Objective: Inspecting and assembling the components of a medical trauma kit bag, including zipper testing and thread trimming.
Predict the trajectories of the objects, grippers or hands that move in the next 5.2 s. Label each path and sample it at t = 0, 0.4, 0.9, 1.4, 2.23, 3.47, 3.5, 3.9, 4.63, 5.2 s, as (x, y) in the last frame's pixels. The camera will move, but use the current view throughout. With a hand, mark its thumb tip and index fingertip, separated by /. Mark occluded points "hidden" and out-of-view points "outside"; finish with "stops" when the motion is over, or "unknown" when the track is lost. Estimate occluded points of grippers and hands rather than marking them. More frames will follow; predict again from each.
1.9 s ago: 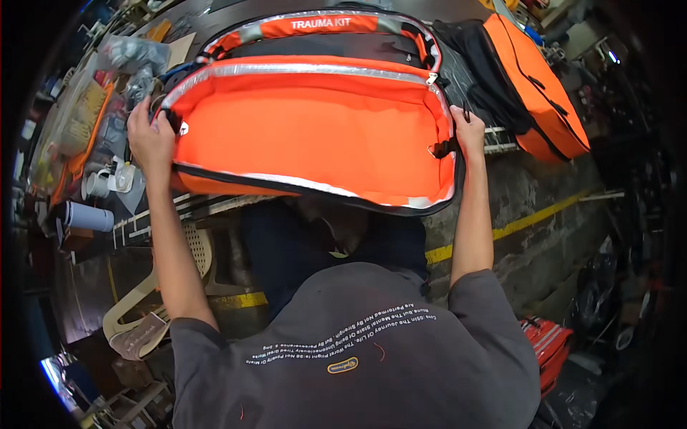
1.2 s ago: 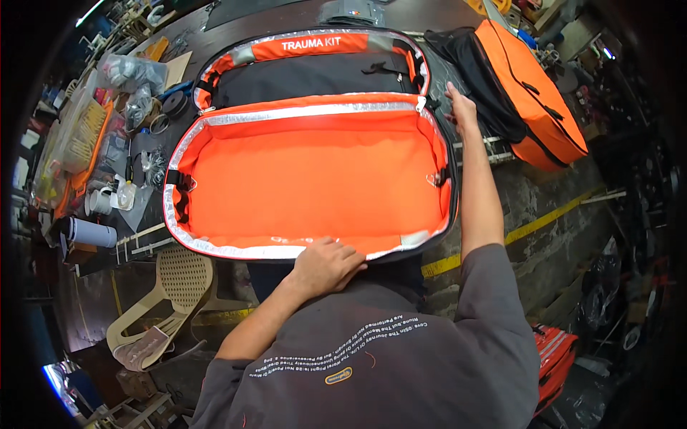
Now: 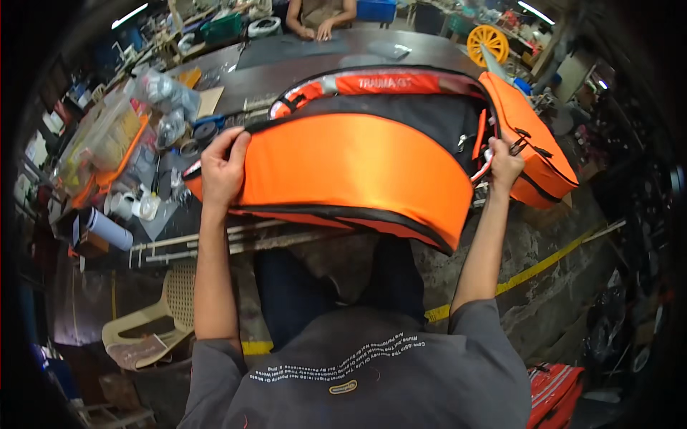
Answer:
open orange and black trauma kit bag: (349, 150) (360, 180) (339, 192) (368, 195) (326, 196) (313, 214) (313, 215) (331, 207) (338, 204) (339, 205)
small black thread snips: (517, 147) (507, 161) (480, 186) (486, 225) (347, 252) (325, 293) (322, 290) (414, 253) (400, 284) (409, 264)
left hand: (246, 137)/(245, 131) (230, 164)/(235, 161) (263, 192)/(258, 198) (329, 121)/(313, 106) (247, 185)/(236, 195) (302, 318)/(298, 314) (302, 320)/(295, 318) (319, 336)/(307, 319) (347, 282)/(331, 293) (332, 281)/(319, 291)
right hand: (493, 138)/(496, 127) (481, 149)/(487, 137) (468, 180)/(473, 174) (474, 210)/(480, 208) (325, 265)/(322, 260) (307, 309)/(308, 293) (310, 306)/(310, 285) (397, 265)/(394, 257) (381, 281)/(385, 275) (388, 269)/(391, 258)

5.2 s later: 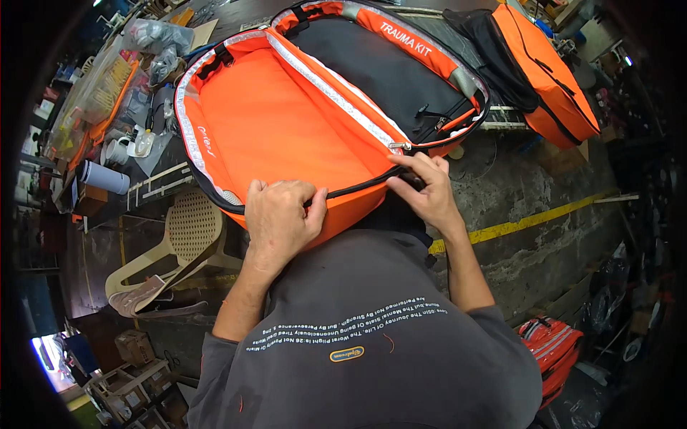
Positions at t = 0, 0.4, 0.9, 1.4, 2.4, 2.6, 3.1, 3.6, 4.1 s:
open orange and black trauma kit bag: (331, 107) (317, 106) (287, 116) (288, 117) (297, 116) (293, 118) (293, 118) (292, 118) (305, 117)
small black thread snips: (412, 178) (347, 170) (296, 182) (292, 187) (282, 190) (281, 196) (301, 205) (322, 215) (345, 226)
left hand: (322, 191)/(307, 204) (285, 198)/(276, 189) (274, 213)/(268, 212) (272, 213)/(269, 215) (273, 211)/(269, 216) (272, 212)/(267, 217) (272, 216)/(268, 221) (271, 216)/(267, 222) (290, 212)/(283, 221)
right hand: (389, 182)/(393, 170) (329, 182)/(337, 174) (285, 196)/(298, 192) (287, 199)/(287, 179) (280, 200)/(287, 190) (284, 202)/(285, 189) (288, 212)/(294, 207) (287, 212)/(290, 208) (332, 243)/(329, 216)

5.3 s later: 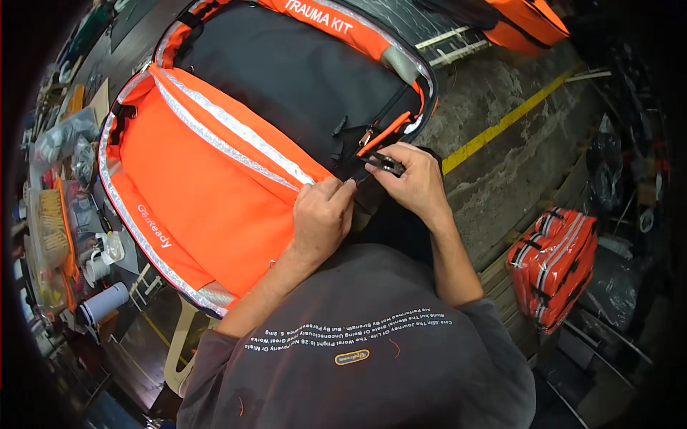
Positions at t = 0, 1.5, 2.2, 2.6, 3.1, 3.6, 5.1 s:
open orange and black trauma kit bag: (258, 139) (264, 143) (248, 130) (249, 128) (257, 131) (277, 120) (289, 76)
small black thread snips: (384, 163) hidden (447, 137) (459, 112) (438, 109) (507, 166) (438, 81)
left hand: (351, 192)/(352, 185) (326, 232)/(315, 255) (311, 267)/(317, 239) (191, 241)/(182, 228) (171, 256)/(166, 254) (124, 252)/(110, 244) (314, 232)/(311, 222)
right hand: (372, 165)/(376, 154) (435, 98)/(444, 120) (432, 121)/(436, 138) (444, 98)/(440, 112) (425, 69)/(419, 72) (480, 151)/(486, 131) (410, 73)/(425, 88)

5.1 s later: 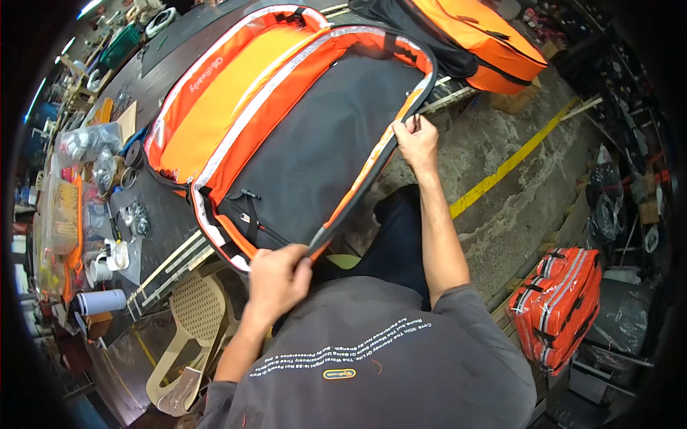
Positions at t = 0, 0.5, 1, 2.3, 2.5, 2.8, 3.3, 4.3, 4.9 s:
open orange and black trauma kit bag: (284, 123) (246, 136) (245, 138) (249, 133) (247, 135) (248, 135) (248, 135) (247, 134) (220, 148)
small black thread snips: (416, 124) (358, 147) (345, 148) (292, 186) (293, 189) (295, 194) (309, 203) hidden hidden
left hand: (300, 260)/(299, 251) (194, 247)/(196, 246) (249, 201)/(247, 206) (279, 223)/(275, 222) (282, 234)/(278, 232) (278, 223)/(273, 221) (279, 219)/(275, 220) (282, 221)/(277, 222) (281, 215)/(277, 219)
right hand: (391, 120)/(405, 133) (339, 158)/(354, 149) (329, 157)/(332, 147) (283, 202)/(291, 193) (282, 202)/(291, 190) (285, 204)/(291, 193) (306, 213)/(304, 197) (299, 212)/(290, 203) (298, 205)/(286, 199)

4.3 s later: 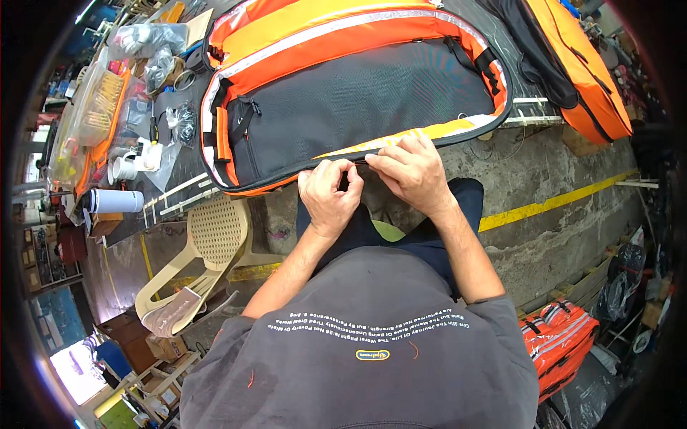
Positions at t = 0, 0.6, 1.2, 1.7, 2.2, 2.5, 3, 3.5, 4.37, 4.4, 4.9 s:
open orange and black trauma kit bag: (349, 70) (314, 73) (319, 70) (345, 71) (350, 66) (350, 66) (348, 66) (331, 63) (346, 67) (349, 68) (357, 73)
small black thread snips: hidden hidden hidden (406, 132) (390, 136) (384, 138) (379, 140) (410, 127) (415, 123) (421, 122) (496, 131)
left hand: (352, 171)/(349, 171) (356, 165)/(351, 168) (352, 157)/(348, 161) (372, 159)/(367, 155) (369, 144)/(362, 140) (365, 143)/(360, 139) (365, 146)/(361, 141) (371, 156)/(373, 148) (361, 155)/(355, 156) (361, 155)/(355, 156) (402, 146)/(402, 139)
right hand: (377, 169)/(372, 157) (379, 162)/(370, 151) (377, 153)/(368, 140) (405, 135)/(410, 128) (401, 142)/(402, 132) (400, 141)/(398, 135) (395, 135)/(393, 131) (400, 142)/(409, 127) (412, 125)/(414, 119) (417, 123)/(419, 116) (485, 124)/(485, 124)

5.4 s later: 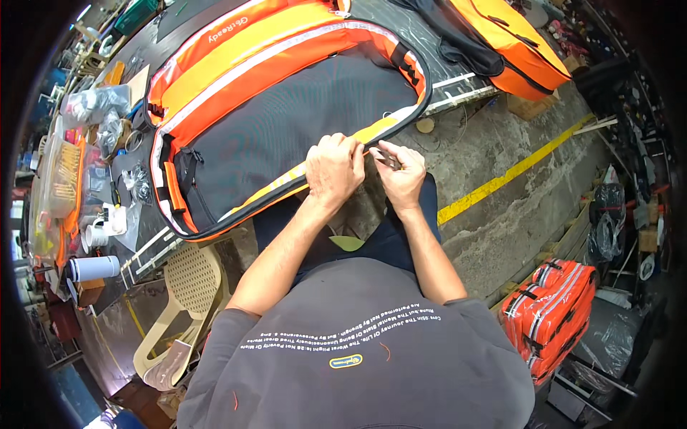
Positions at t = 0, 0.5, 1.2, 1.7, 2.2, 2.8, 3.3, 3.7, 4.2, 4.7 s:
open orange and black trauma kit bag: (281, 102) (283, 101) (289, 111) (290, 108) (274, 116) (272, 117) (259, 121) (260, 117) (270, 113) (284, 105)
small black thread snips: (386, 159) (397, 150) (452, 117) (449, 123) (440, 125) (453, 133) (456, 133) (452, 132) (461, 123) hidden
left hand: (360, 146)/(353, 147) (358, 147)/(353, 147) (361, 184)/(351, 185) (414, 130)/(411, 124) (404, 146)/(401, 146) (205, 206)/(197, 193) (160, 222)/(152, 209) (158, 221)/(157, 220) (173, 221)/(169, 216) (203, 222)/(190, 218)
right hand: (375, 154)/(381, 144) (390, 146)/(387, 152) (424, 115)/(436, 110) (429, 120)/(431, 113) (424, 119)/(429, 112) (438, 123)/(440, 126) (441, 125)/(443, 126) (436, 126)/(444, 119) (439, 121)/(447, 109) (453, 115)/(456, 127)

